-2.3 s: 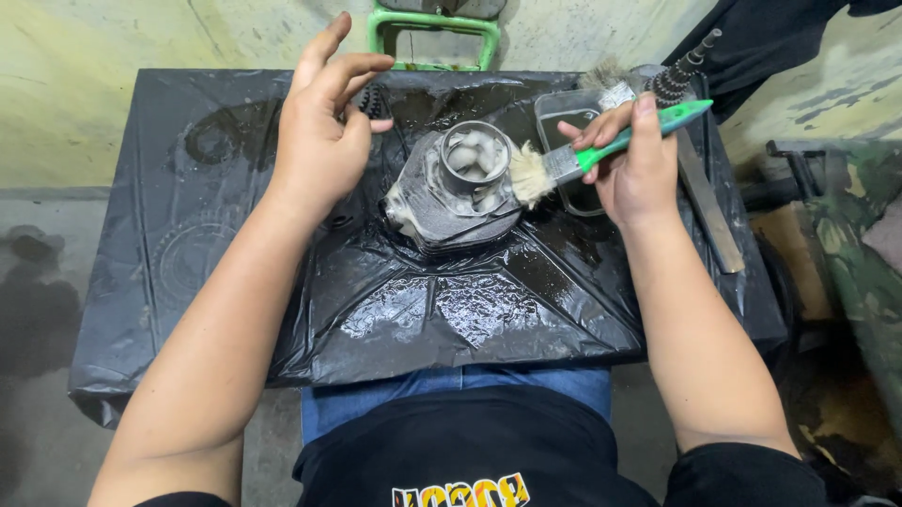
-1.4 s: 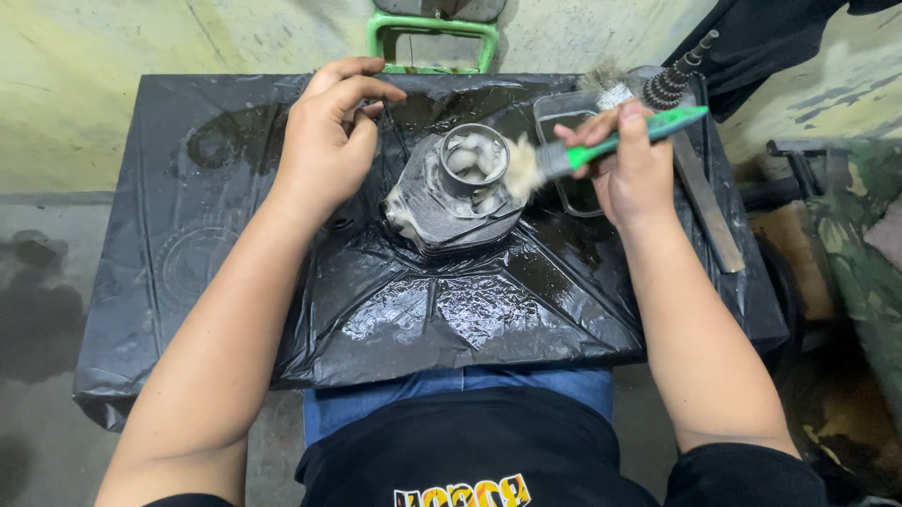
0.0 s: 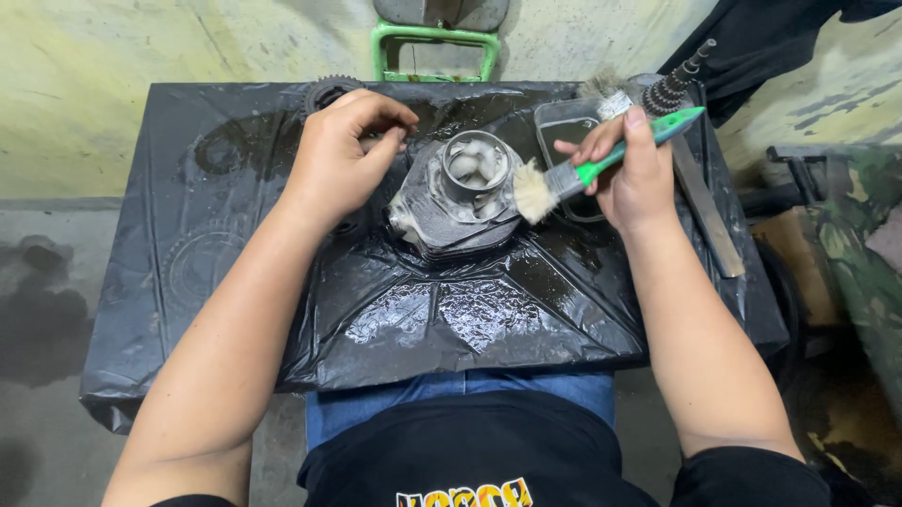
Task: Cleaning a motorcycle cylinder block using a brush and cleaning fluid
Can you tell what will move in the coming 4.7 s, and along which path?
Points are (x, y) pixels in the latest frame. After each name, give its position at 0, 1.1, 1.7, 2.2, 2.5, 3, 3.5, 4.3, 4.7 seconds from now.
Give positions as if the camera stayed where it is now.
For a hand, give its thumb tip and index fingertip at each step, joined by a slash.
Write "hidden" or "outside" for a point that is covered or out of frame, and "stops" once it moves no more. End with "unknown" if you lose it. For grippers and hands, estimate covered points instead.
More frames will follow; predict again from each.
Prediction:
green-handled paintbrush: (598, 166) (561, 143) (579, 140) (595, 166) (574, 144) (572, 146) (573, 144) (592, 132) (593, 150)
left hand: (394, 133)/(412, 124) (409, 127)/(420, 131) (409, 126)/(420, 130) (408, 126)/(419, 133) (411, 129)/(420, 135) stops
right hand: (634, 110)/(595, 156) (573, 131)/(552, 149) (606, 120)/(573, 144) (649, 113)/(598, 162) (605, 120)/(565, 146) (606, 121)/(565, 148) (613, 120)/(572, 142) (668, 115)/(606, 124) (633, 129)/(605, 146)

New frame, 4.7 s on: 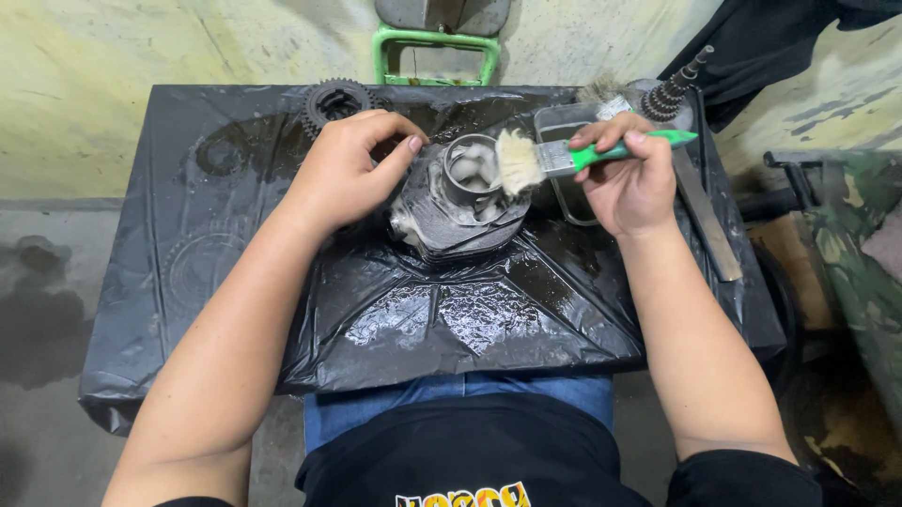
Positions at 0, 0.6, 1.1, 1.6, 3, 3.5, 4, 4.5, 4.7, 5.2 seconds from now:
green-handled paintbrush: (592, 154) (591, 105) (564, 164) (602, 154) (586, 142) (579, 144) (595, 131) (587, 119) (578, 126) (584, 141)
right hand: (632, 133)/(604, 150) (618, 119)/(615, 102) (621, 145)/(594, 166) (676, 118)/(643, 162) (641, 108)/(617, 130) (634, 118)/(610, 136) (652, 115)/(628, 120) (618, 132)/(626, 108) (617, 141)/(619, 121) (661, 94)/(621, 138)

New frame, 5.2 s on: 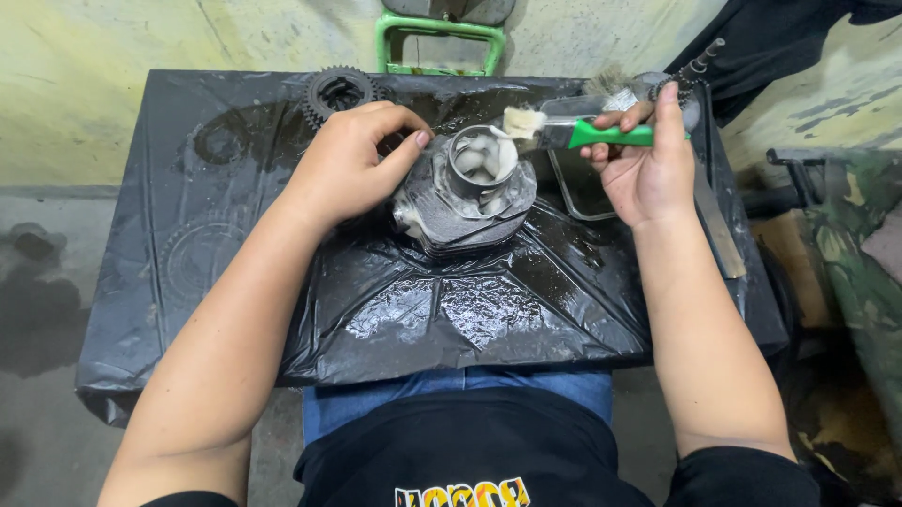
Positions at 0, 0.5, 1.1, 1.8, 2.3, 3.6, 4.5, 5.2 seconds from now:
green-handled paintbrush: (592, 134) (585, 144) (610, 141) (617, 124) (606, 113) (596, 143) (556, 129) (572, 204)
right hand: (672, 87)/(630, 132) (652, 95)/(622, 132) (699, 96)/(651, 138) (686, 100)/(639, 115) (692, 106)/(642, 103) (648, 110)/(621, 138) (604, 120)/(577, 132) (634, 142)/(588, 188)

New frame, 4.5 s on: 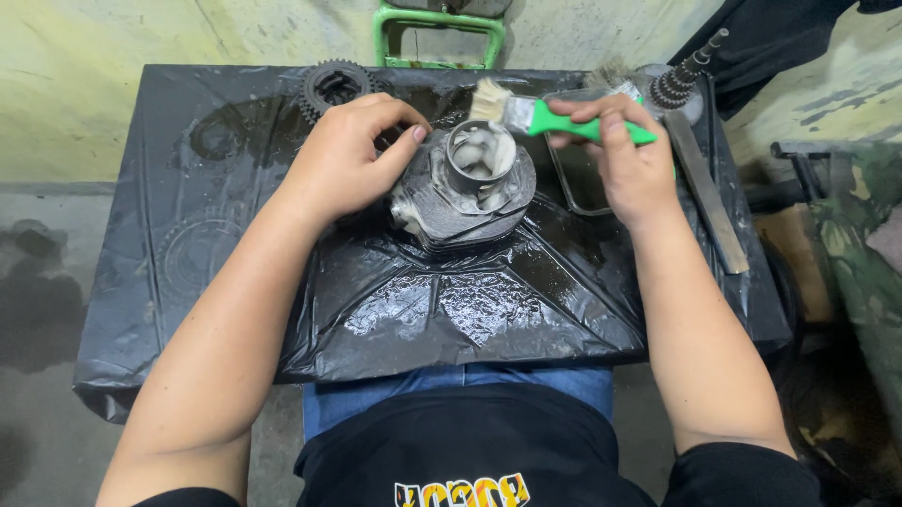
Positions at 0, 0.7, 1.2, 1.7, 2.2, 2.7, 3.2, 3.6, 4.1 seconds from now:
green-handled paintbrush: (557, 121) (573, 198) (598, 178) (604, 109) (590, 114) (592, 107) (614, 141) (600, 126) (603, 138)
right hand: (606, 112)/(578, 124) (636, 135)/(590, 181) (653, 118)/(621, 157) (685, 97)/(642, 108) (670, 96)/(644, 119) (704, 99)/(654, 130) (726, 89)/(664, 158) (650, 104)/(645, 116) (659, 98)/(637, 133)

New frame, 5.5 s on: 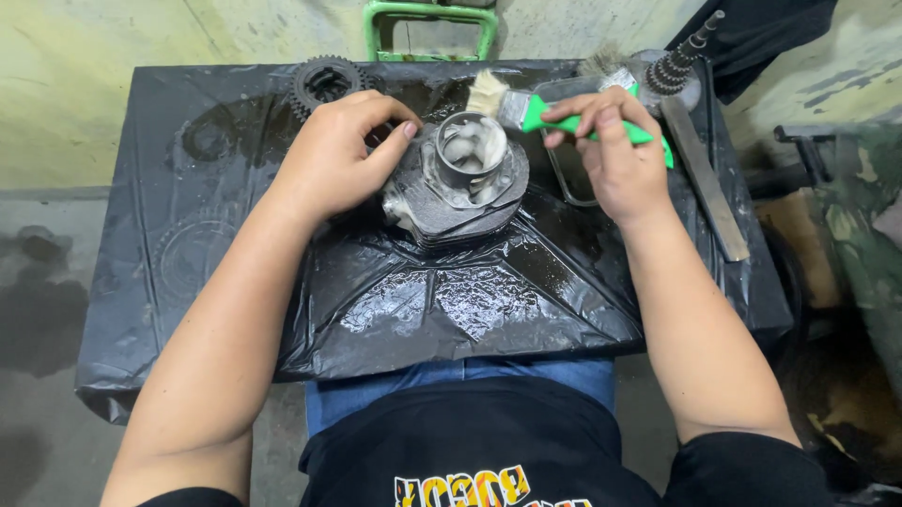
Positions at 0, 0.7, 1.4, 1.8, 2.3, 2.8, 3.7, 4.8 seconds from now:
green-handled paintbrush: (551, 117) (566, 118) (565, 131) (550, 124) (567, 126) (612, 141) (613, 111) (580, 119)
right hand: (604, 109)/(581, 136) (622, 108)/(596, 127) (640, 109)/(596, 146) (610, 124)/(578, 146) (646, 118)/(600, 140) (742, 100)/(658, 146) (693, 88)/(656, 116) (643, 95)/(615, 120)

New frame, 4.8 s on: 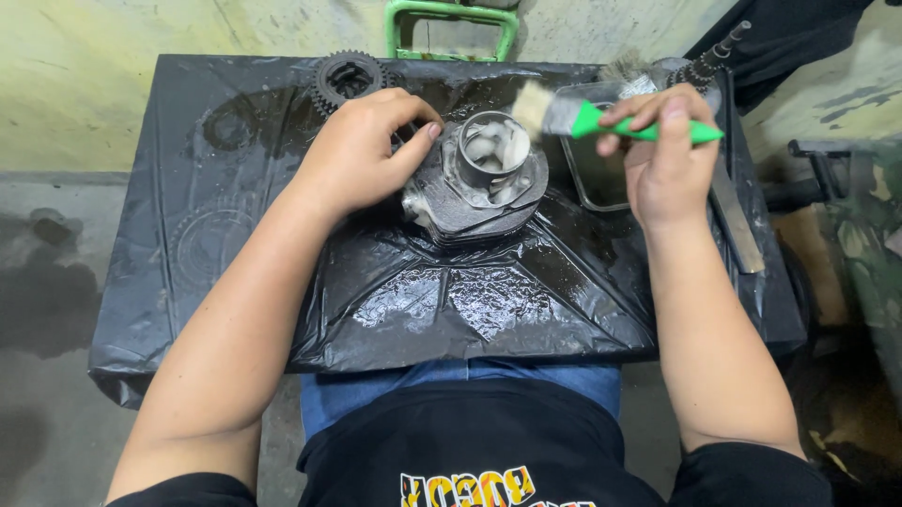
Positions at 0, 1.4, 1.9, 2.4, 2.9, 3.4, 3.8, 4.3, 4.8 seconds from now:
green-handled paintbrush: (605, 123) (626, 125) (636, 126) (630, 129) (615, 133) (614, 134) (616, 133) (614, 152) (635, 105)
right hand: (672, 101)/(640, 125) (739, 93)/(674, 127) (743, 86)/(686, 124) (721, 83)/(680, 117) (683, 114)/(651, 140) (679, 81)/(646, 127) (688, 86)/(652, 127) (656, 96)/(632, 142) (687, 94)/(675, 79)

